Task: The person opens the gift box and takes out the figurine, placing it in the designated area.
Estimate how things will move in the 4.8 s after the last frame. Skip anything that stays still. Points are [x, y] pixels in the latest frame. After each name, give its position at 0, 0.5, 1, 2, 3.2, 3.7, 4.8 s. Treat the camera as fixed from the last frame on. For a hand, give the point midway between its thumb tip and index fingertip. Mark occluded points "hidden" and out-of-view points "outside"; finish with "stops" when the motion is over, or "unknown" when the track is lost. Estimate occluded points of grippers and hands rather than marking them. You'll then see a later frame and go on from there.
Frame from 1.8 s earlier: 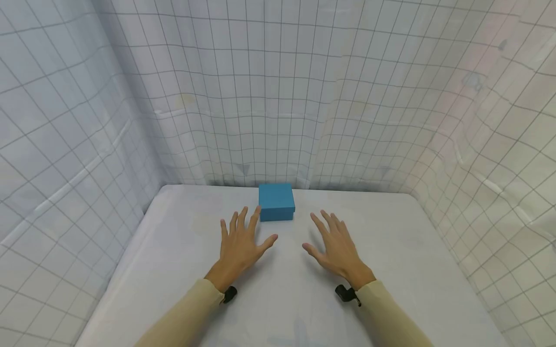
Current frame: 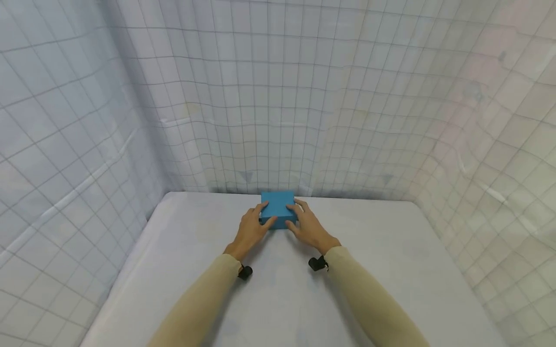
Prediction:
blue gift box lid: [278, 204] [280, 209] [281, 216] [288, 235] [296, 257] stops
blue gift box base: [279, 225] [280, 230] [282, 238] [289, 261] [296, 286] stops
left hand: [263, 208] [264, 213] [266, 222] [270, 243] [277, 267] [278, 268] [278, 258]
right hand: [277, 213] [279, 217] [282, 225] [289, 248] [300, 271] [298, 266] [299, 260]

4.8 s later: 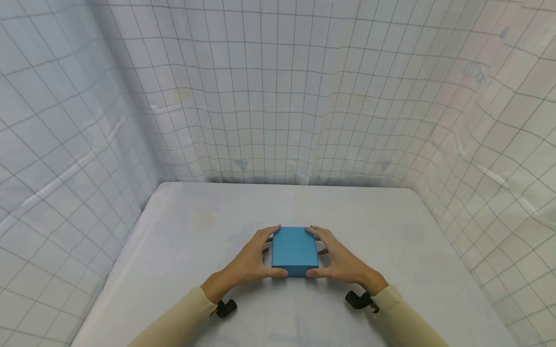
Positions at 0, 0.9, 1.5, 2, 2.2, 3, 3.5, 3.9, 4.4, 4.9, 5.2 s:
blue gift box lid: [295, 248] [294, 247] [295, 246] [295, 244] [294, 241] [284, 231] [273, 224] [263, 218] [247, 213] [233, 212] [227, 216]
left hand: [275, 248] [275, 248] [276, 247] [275, 244] [275, 243] [264, 233] [252, 222] [240, 213] [224, 210] [210, 209] [206, 209]
right hand: [297, 248] [296, 249] [296, 247] [297, 245] [298, 244] [287, 231] [278, 221] [270, 214] [256, 211] [242, 213] [235, 218]

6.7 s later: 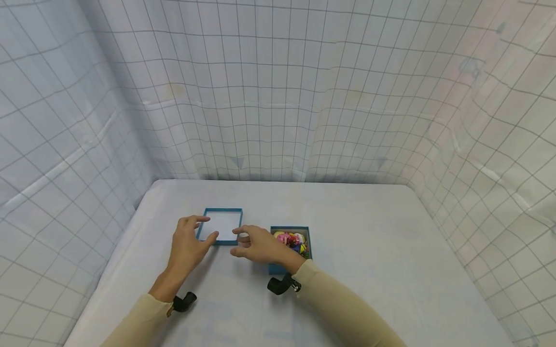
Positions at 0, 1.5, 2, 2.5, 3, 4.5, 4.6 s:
left hand: [203, 226] [252, 237] [263, 246] [271, 248] stops
right hand: [223, 241] [254, 240] [265, 245] [266, 252] [264, 256] [265, 252] [266, 249]

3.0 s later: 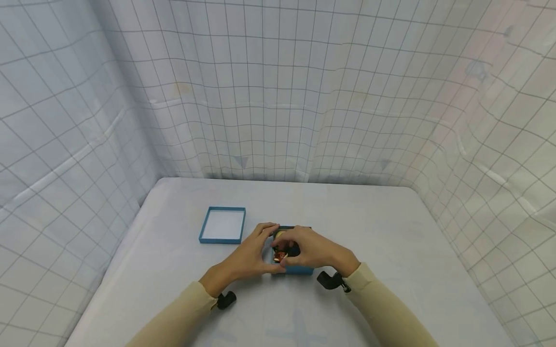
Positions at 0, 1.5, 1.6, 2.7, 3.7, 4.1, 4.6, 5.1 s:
red-haired figurine in green: [281, 256] [283, 251] [285, 248] [296, 228] [319, 215] [320, 218] stops
right hand: [267, 255] [268, 251] [269, 249] [283, 227] [307, 209] [308, 215] stops

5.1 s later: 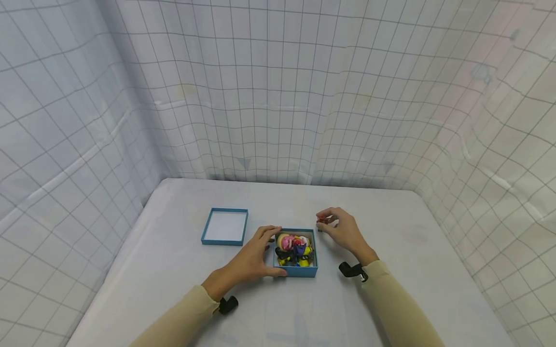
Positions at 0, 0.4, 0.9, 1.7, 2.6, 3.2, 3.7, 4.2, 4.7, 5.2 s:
right hand: [308, 221] [309, 219] [309, 217] [303, 222] [296, 252] [295, 252] [295, 251] [296, 252] [295, 251] [296, 247]

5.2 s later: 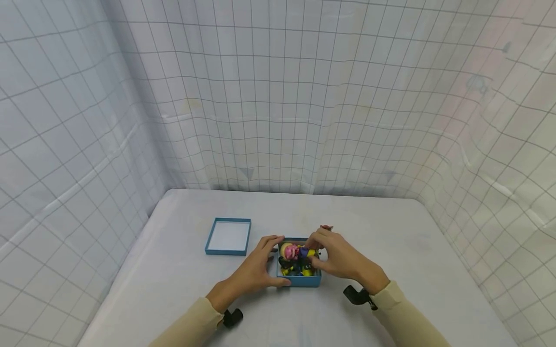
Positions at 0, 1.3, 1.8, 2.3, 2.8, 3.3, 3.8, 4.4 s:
yellow and blue figurine: [308, 253] [315, 243] [323, 238] [332, 232] [341, 230] [345, 229] stops
right hand: [299, 255] [303, 242] [310, 238] [319, 233] [329, 230] [333, 229] stops

